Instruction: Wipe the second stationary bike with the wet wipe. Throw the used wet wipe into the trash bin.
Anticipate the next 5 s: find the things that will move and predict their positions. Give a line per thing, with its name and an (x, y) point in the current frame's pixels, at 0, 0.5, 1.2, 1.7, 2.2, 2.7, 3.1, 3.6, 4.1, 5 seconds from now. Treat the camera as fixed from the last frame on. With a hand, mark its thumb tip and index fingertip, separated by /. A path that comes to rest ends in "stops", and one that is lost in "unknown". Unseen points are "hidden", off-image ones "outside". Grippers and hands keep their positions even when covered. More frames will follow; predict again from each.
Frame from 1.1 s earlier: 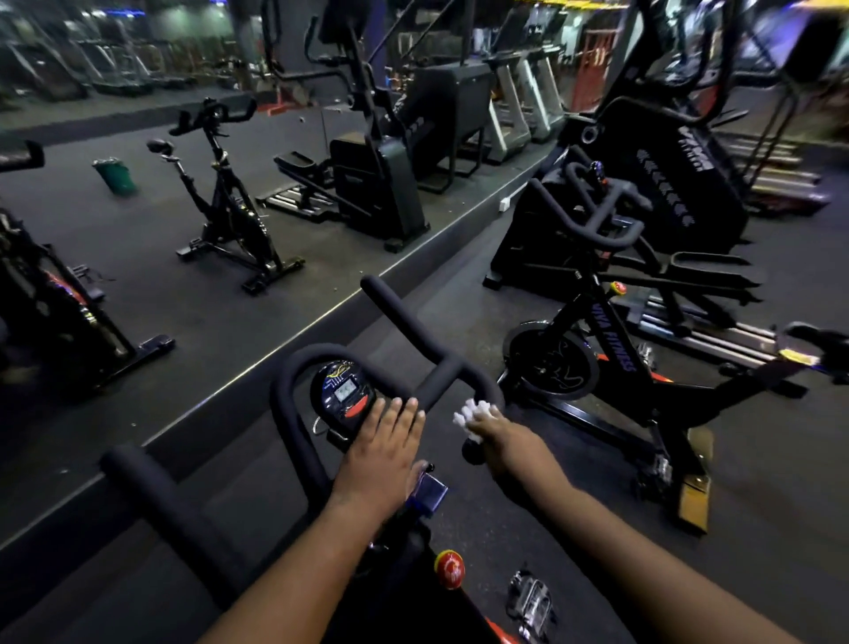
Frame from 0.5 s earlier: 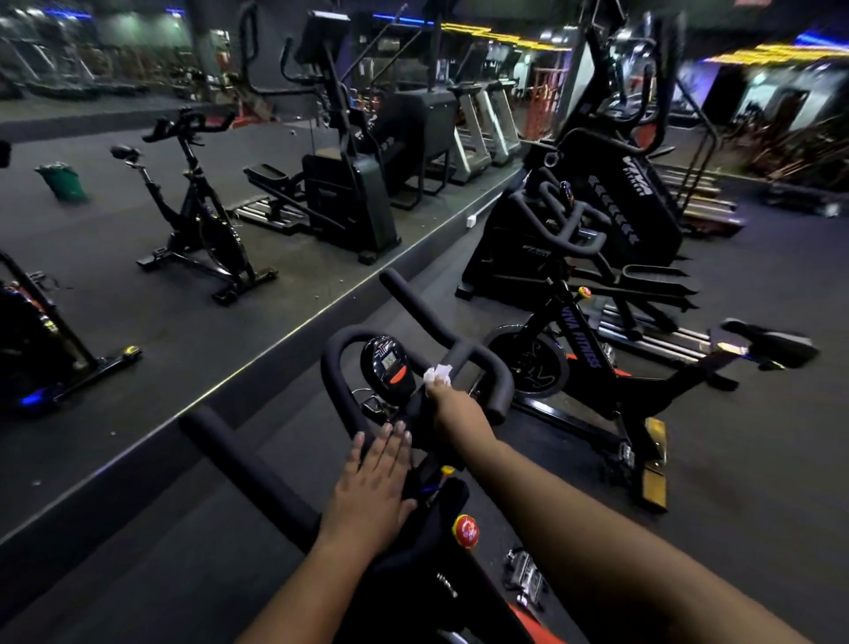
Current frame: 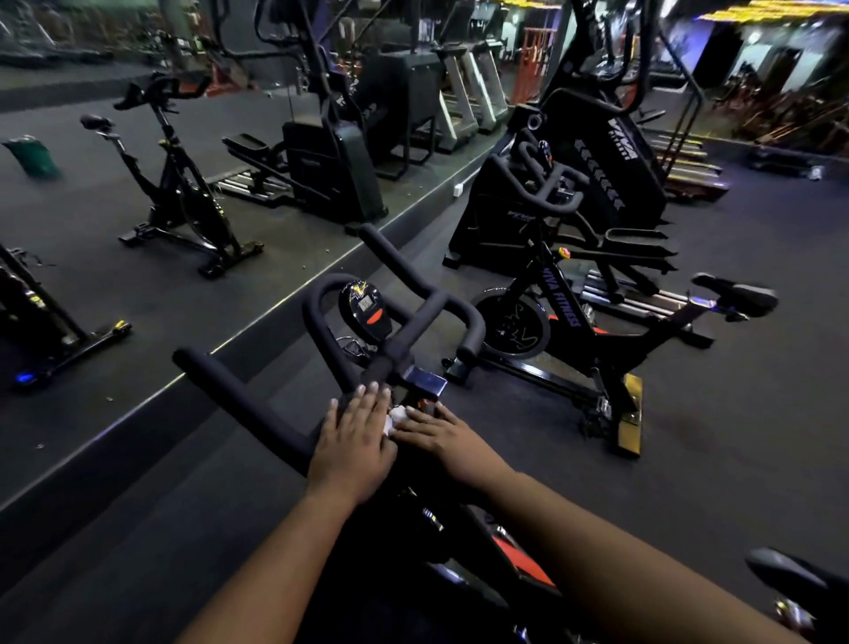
white wet wipe: (395, 420) (499, 491) outside outside outside outside outside outside outside outside
left hand: (385, 442)/(380, 399) (481, 514)/(440, 459) (842, 609)/outside outside outside outside outside outside outside outside
right hand: (414, 451)/(393, 431) (532, 524)/(500, 491) outside outside outside outside outside outside outside outside

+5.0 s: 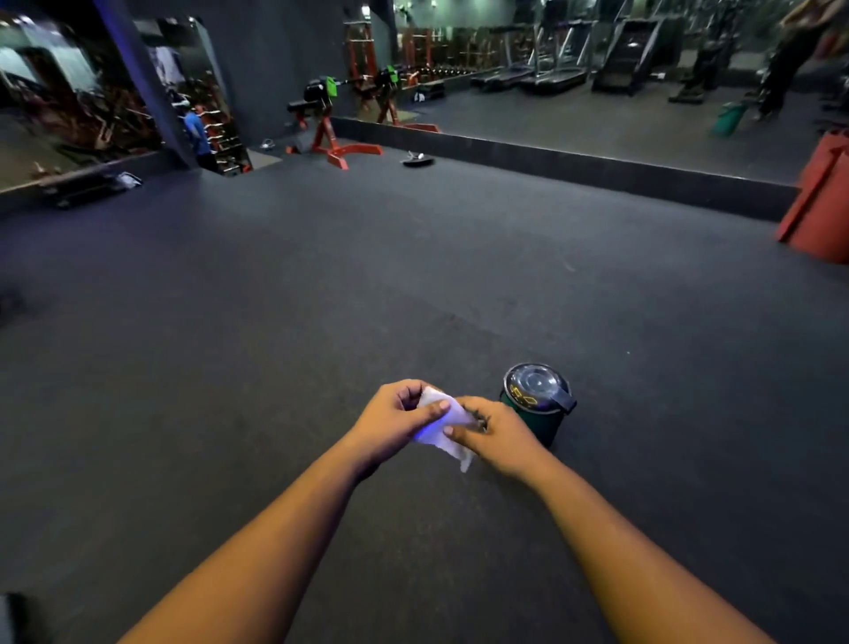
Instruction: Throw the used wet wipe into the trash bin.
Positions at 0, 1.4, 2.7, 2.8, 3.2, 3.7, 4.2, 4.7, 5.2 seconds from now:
white wet wipe: (444, 425) (474, 251) (526, 246) (527, 248) (534, 243) (541, 243) (548, 248) (540, 262) (536, 308)
left hand: (443, 406)/(442, 409) (467, 237)/(471, 243) (525, 241)/(529, 238) (526, 242)/(530, 242) (538, 240)/(544, 244) (545, 241)/(551, 246) (551, 244)/(557, 251) (541, 258)/(547, 263) (537, 300)/(542, 304)
right hand: (446, 434)/(440, 415) (487, 251)/(481, 245) (527, 251)/(532, 255) (525, 252)/(530, 257) (529, 243)/(533, 246) (536, 241)/(541, 244) (543, 247)/(547, 251) (533, 261)/(535, 265) (531, 307)/(529, 313)

